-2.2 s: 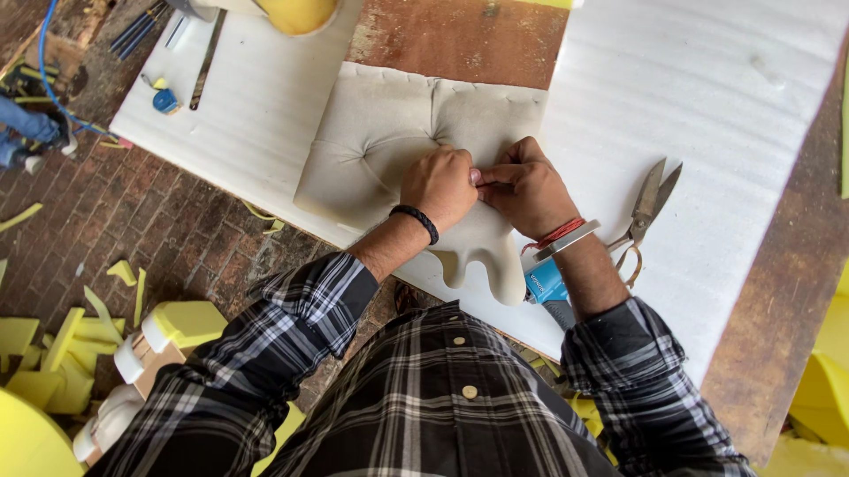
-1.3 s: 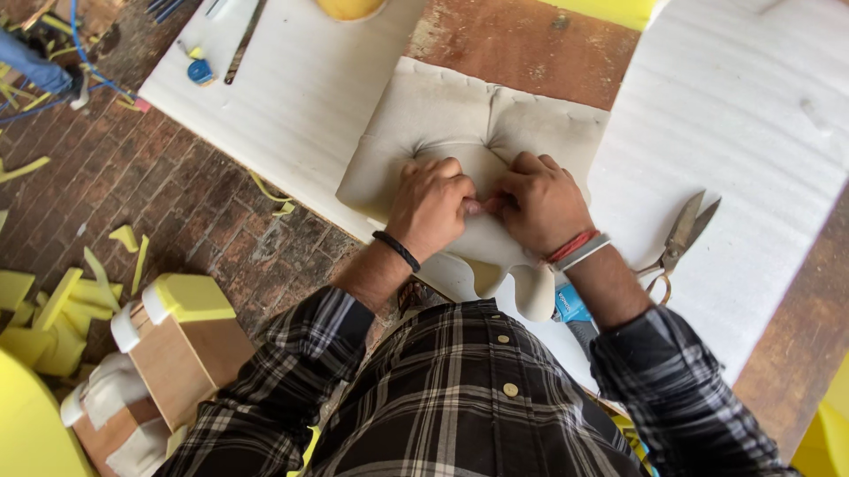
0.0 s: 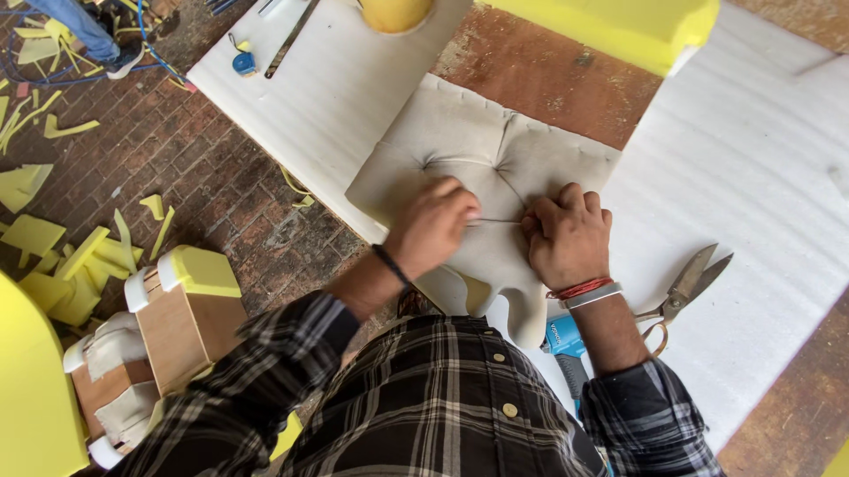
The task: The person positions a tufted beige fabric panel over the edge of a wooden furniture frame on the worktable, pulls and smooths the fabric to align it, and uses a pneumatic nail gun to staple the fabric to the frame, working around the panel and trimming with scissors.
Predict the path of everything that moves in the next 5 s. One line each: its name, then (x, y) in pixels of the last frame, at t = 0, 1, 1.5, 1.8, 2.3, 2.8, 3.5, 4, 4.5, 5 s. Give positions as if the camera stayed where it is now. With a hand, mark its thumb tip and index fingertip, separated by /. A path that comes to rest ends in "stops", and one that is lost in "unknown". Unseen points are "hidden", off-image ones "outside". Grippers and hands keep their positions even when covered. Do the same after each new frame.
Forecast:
wooden furniture frame with foam padding: (524, 106) (534, 154) (539, 142) (541, 125) (485, 58) (508, 71) (468, 104) (455, 122) stops
tufted beige fabric panel: (484, 192) (489, 241) (493, 232) (492, 217) (424, 155) (449, 179) (424, 213) (410, 218) (422, 211) (412, 202)
left hand: (470, 211)/(472, 208) (447, 233)/(470, 182) (449, 216)/(469, 169) (438, 201)/(438, 147) (332, 112)/(362, 85) (387, 71)/(436, 46) (409, 174)/(431, 161) (388, 180)/(418, 149) (387, 242)/(418, 204) (392, 211)/(418, 185)
right hand: (528, 224)/(532, 217) (563, 313)/(608, 312) (581, 309)/(601, 298) (582, 286)/(565, 268) (486, 158)/(557, 138) (553, 206)/(560, 203) (502, 224)/(540, 212) (454, 343)/(463, 345) (405, 308)/(416, 310) (369, 301)/(382, 294)

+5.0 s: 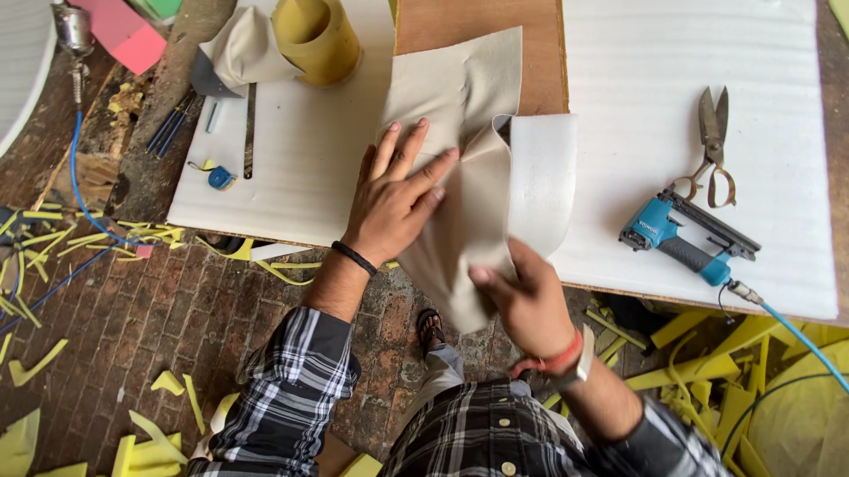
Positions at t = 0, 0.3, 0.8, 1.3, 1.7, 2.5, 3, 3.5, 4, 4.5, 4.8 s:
tufted beige fabric panel: (458, 166) (453, 161) (441, 163) (449, 153) (462, 151) (466, 153) (445, 175) (470, 185) (471, 187) (472, 182) (476, 181)
blue pneumatic staple gun: (683, 238) (683, 238) (690, 239) (640, 235) (514, 280) (528, 202) (458, 85) stops
left hand: (441, 190)/(453, 149) (444, 216)/(447, 151) (443, 218)/(415, 142) (452, 215)/(416, 137) (473, 221)/(440, 152) (484, 239)/(449, 155) (387, 198)/(407, 165) (411, 204)/(451, 181) (407, 218)/(451, 184) (418, 212)/(444, 194) (434, 227)/(442, 200)
right hand: (475, 273)/(478, 265) (471, 267)/(475, 262) (631, 247)/(654, 216) (618, 254)/(644, 247) (515, 312)/(525, 304) (530, 232)/(565, 198) (513, 175)/(514, 163) (521, 275)/(526, 275) (531, 262)/(539, 259) (490, 237)/(541, 212) (512, 252)/(552, 226)

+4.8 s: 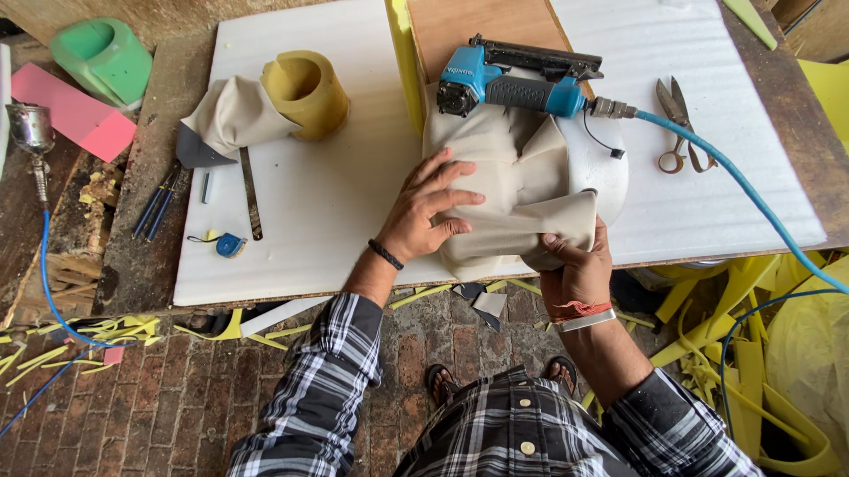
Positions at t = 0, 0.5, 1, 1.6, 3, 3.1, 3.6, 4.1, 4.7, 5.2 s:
tufted beige fabric panel: (501, 179) (499, 176) (494, 185) (492, 183) (498, 157) (497, 155) (497, 158) (500, 165) (501, 177) (501, 173)
blue pneumatic staple gun: (511, 82) (511, 82) (511, 82) (511, 82) (569, 225) (564, 230) (558, 244) (537, 101) (520, 98) (520, 98)
left hand: (473, 228)/(477, 200) (478, 205)/(471, 207) (472, 197)/(471, 180) (475, 183)/(467, 177) (500, 199)/(485, 149) (503, 197)/(486, 147) (503, 196)/(485, 148) (505, 197)/(482, 147) (476, 267)/(482, 244) (494, 263)/(508, 242)
right hand: (548, 235)/(574, 206) (506, 249)/(520, 197) (528, 200)/(535, 200) (524, 206)/(534, 206) (559, 271)/(571, 251) (551, 273)/(562, 249) (548, 280)/(559, 255) (538, 148)/(557, 83) (541, 273)/(570, 243) (529, 272)/(573, 246)

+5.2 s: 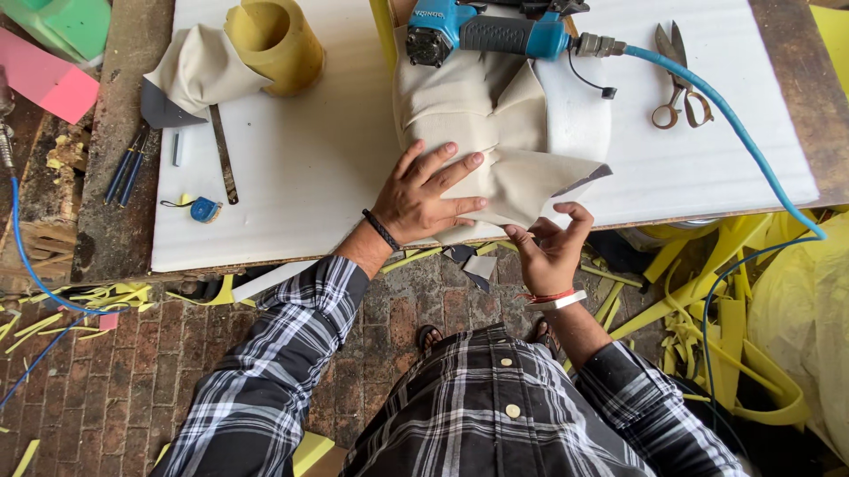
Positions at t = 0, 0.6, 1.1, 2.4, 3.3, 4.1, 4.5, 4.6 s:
tufted beige fabric panel: (480, 126) (483, 128) (480, 129) (455, 126) (465, 122) stops
left hand: (472, 222)/(486, 200) (475, 223)/(485, 189) (461, 219)/(478, 177) (467, 183)/(466, 155) (472, 183)/(464, 162) (490, 200)/(468, 182) (488, 202)/(461, 181) (488, 203)/(461, 182)
right hand: (509, 232)/(555, 204) (503, 213)/(501, 200) (502, 201)/(506, 198) (501, 195)/(500, 191) (477, 205)/(491, 178) (546, 244)/(552, 232) (485, 210)/(477, 192) (488, 211)/(476, 194)

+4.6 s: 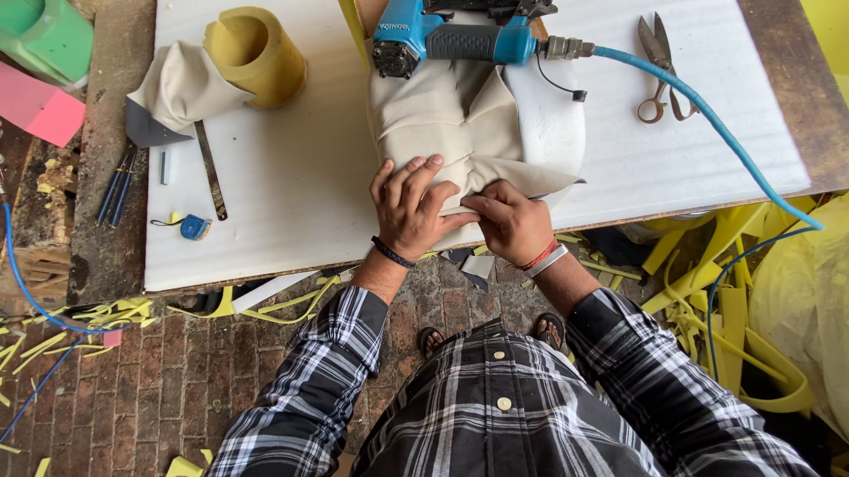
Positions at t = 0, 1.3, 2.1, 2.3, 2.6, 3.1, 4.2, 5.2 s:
tufted beige fabric panel: (451, 133) (449, 101) (436, 107) (452, 106) stops
blue pneumatic staple gun: (455, 33) (455, 33) (513, 111) (531, 266) (516, 246) (534, 273) (521, 260) (508, 255)
left hand: (478, 209)/(449, 189) (460, 188)/(436, 146) (463, 182)/(438, 143) (467, 185)/(442, 145) (464, 186)/(439, 145) (467, 207)/(421, 158) (466, 192)/(422, 164) (443, 218)/(428, 172)
right hand: (479, 217)/(465, 201) (507, 142)/(496, 124) (547, 150)/(533, 81) (551, 285)/(529, 222) (538, 269)/(513, 215) (550, 293)/(530, 238) (527, 284)/(517, 231) (519, 273)/(510, 229)

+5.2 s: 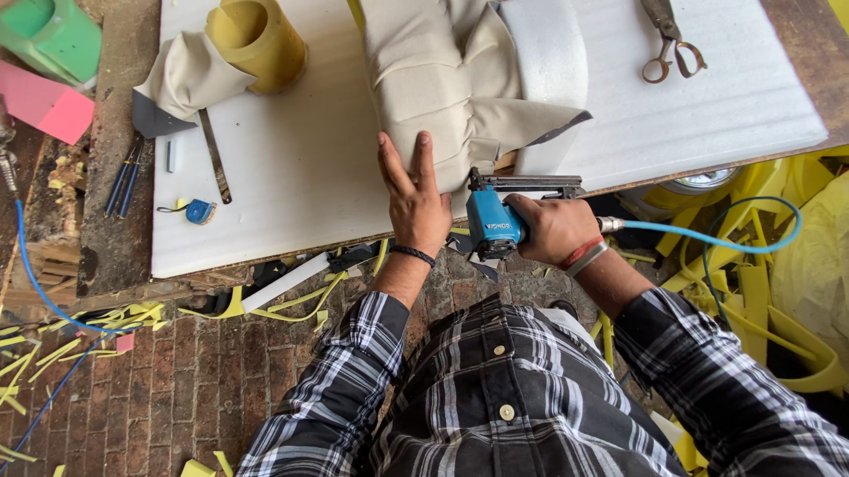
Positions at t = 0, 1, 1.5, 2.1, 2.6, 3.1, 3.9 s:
tufted beige fabric panel: (444, 73) (446, 56) (439, 48) (434, 49) (436, 51) (434, 57) (438, 60)
blue pneumatic staple gun: (508, 215) (514, 188) (529, 124) (520, 78) (545, 38) (518, 8) (524, 28)
left hand: (442, 188)/(424, 133) (456, 127)/(434, 84) (456, 123)/(444, 81) (462, 122)/(448, 77) (463, 119)/(446, 77) (468, 124)/(451, 85) (464, 129)/(449, 89)
right hand: (522, 242)/(511, 197) (530, 225)/(522, 173) (531, 170)/(543, 155) (542, 126)/(559, 121) (555, 91)/(571, 88) (547, 51)/(545, 54) (543, 73)/(554, 62)

